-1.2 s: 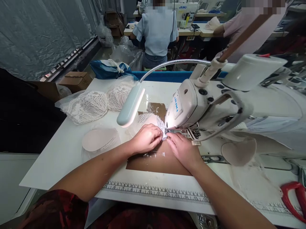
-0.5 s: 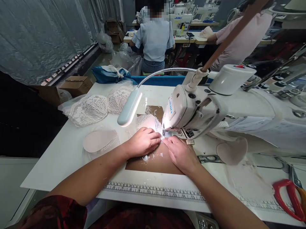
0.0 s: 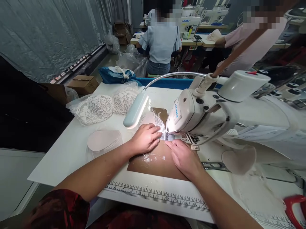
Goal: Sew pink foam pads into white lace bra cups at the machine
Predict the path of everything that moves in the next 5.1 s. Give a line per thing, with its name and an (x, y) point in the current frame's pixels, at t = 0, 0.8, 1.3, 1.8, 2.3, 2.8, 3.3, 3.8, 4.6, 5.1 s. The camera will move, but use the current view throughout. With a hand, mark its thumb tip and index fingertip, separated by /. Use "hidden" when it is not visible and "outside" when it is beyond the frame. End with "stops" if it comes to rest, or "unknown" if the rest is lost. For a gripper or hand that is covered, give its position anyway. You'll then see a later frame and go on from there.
white lace bra cup with pink foam pad: (151, 122) (138, 121) stops
white lace bra cup with pink foam pad: (104, 141) (106, 140) (123, 173) (161, 162) (158, 164) (155, 161) (156, 159) (154, 159) (152, 154) (153, 152)
left hand: (160, 140)/(162, 135) (129, 131)/(128, 123) (115, 166)/(112, 163) (156, 143)/(157, 142) (162, 155)/(165, 145) (162, 152)/(166, 139) (164, 156)/(167, 147) (163, 158)/(163, 150) (161, 148)/(161, 142) (160, 150)/(169, 146)
right hand: (175, 148)/(165, 141) (172, 148)/(165, 142) (172, 148)/(165, 143) (170, 157)/(166, 158) (170, 152)/(166, 146) (170, 149)/(167, 144) (177, 144)/(171, 142) (178, 151)/(167, 149) (175, 148)/(166, 142) (177, 146)/(168, 142)

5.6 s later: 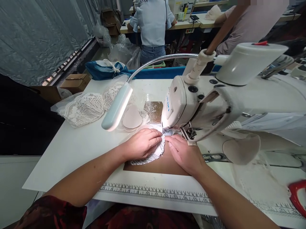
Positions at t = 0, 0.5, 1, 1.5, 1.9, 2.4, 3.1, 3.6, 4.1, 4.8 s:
white lace bra cup with pink foam pad: (151, 148) (148, 142) (149, 143) (150, 143) (150, 142) (151, 141) (151, 138) (151, 136) (151, 134) (150, 132)
left hand: (158, 146)/(164, 140) (147, 132)/(139, 131) (151, 141)/(148, 142) (150, 140)/(150, 140) (150, 141)/(154, 138) (150, 141)/(154, 140) (152, 137)/(153, 133) (152, 134)/(151, 133) (151, 133)/(148, 134) (138, 158)/(127, 159)
right hand: (172, 142)/(164, 140) (164, 157)/(159, 153) (163, 158)/(159, 152) (162, 155)/(162, 150) (165, 151)/(164, 146) (173, 146)/(163, 141) (173, 144)/(166, 137) (174, 144)/(165, 137) (173, 145)/(162, 140) (176, 144)/(166, 137)

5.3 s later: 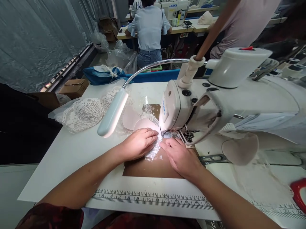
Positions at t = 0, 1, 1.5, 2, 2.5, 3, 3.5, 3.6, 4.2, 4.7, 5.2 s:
white lace bra cup with pink foam pad: (148, 130) (148, 132) (148, 131) (147, 128) (147, 129) (147, 128) (147, 128) (147, 128) (146, 125) (145, 122) (143, 129)
left hand: (156, 145)/(160, 139) (160, 150)/(163, 138) (159, 152)/(163, 141) (157, 149)/(162, 139) (156, 151)/(161, 147) (157, 153)/(162, 148) (156, 153)/(162, 148) (157, 150)/(163, 143) (156, 145)/(163, 138) (153, 141)/(162, 136) (154, 146)/(152, 135)
right hand: (170, 148)/(160, 145) (170, 151)/(161, 146) (167, 155)/(159, 151) (166, 152)/(160, 146) (164, 158)/(159, 151) (165, 157)/(160, 152) (168, 154)/(162, 150) (169, 155)/(162, 151) (171, 150)/(162, 144) (170, 147)/(162, 140) (170, 147)/(162, 139)

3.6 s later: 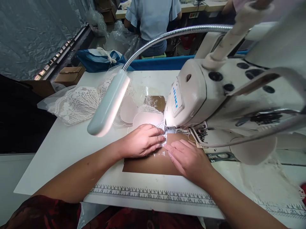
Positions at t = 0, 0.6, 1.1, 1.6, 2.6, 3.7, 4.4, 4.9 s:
white lace bra cup with pink foam pad: (149, 122) (148, 118) (147, 115) (145, 123) (156, 139) (152, 132) (148, 133) (145, 129)
left hand: (160, 147)/(166, 139) (158, 140)/(166, 133) (156, 136)/(165, 130) (157, 141)/(154, 130) (162, 151)/(168, 137) (157, 139)/(149, 145) (156, 145)/(152, 146) (158, 148)/(164, 140)
right hand: (172, 151)/(165, 147) (174, 147)/(165, 140) (173, 143)/(165, 135) (173, 143)/(165, 134) (173, 144)/(171, 145) (173, 140)/(166, 135) (168, 152)/(167, 155) (169, 153)/(168, 155)

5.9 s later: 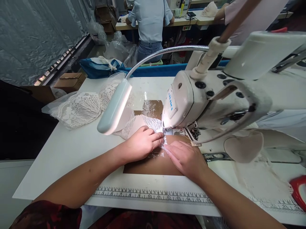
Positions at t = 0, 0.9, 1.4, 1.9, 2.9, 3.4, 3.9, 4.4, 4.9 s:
white lace bra cup with pink foam pad: (142, 125) (142, 123) (143, 119) (140, 119) (141, 157) (147, 170) (145, 176) (145, 180) (147, 183)
small dark metal thread snips: (214, 156) (214, 156) (214, 156) (214, 156) (200, 154) (188, 159) (158, 150) (156, 155) (158, 156)
left hand: (156, 144)/(163, 140) (155, 144)/(164, 138) (152, 136)/(160, 131) (154, 134)/(156, 126) (140, 146)/(141, 126) (147, 154)/(147, 152) (149, 155)/(149, 157) (152, 158)/(146, 161) (149, 163)/(149, 163)
right hand: (169, 148)/(165, 148) (168, 147)/(163, 142) (166, 146)/(162, 137) (164, 145)/(161, 137) (215, 161)/(200, 151) (185, 161)/(175, 148) (160, 152)/(153, 143) (156, 156)/(150, 150) (158, 159)/(154, 153)

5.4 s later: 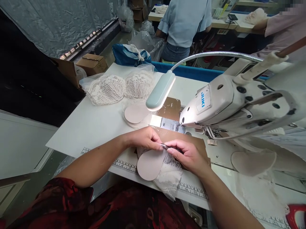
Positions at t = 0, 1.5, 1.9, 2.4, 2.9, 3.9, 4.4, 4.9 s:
white lace bra cup with pink foam pad: (136, 114) (136, 114) (136, 114) (136, 114) (136, 114) (149, 116) (144, 131) (146, 142)
white lace bra cup with pink foam pad: (156, 165) (166, 167) (164, 166) (163, 163) (162, 162) (161, 161) (178, 164) (187, 175)
small dark metal thread snips: (168, 148) (176, 145) (179, 146) (175, 144) (175, 144) (170, 153) (175, 163) (177, 141)
left hand: (165, 150)/(157, 151) (162, 138)/(160, 135) (171, 145)/(167, 144) (168, 143)/(168, 144) (169, 142)/(166, 143) (154, 115)/(152, 116) (147, 122)/(146, 119) (156, 127)/(154, 128)
right hand: (168, 149)/(163, 146) (168, 144)/(167, 147) (170, 144)/(168, 142) (173, 145)/(169, 142) (173, 145)/(170, 142) (169, 152)/(161, 144) (186, 169)/(176, 169) (169, 144)/(166, 134)

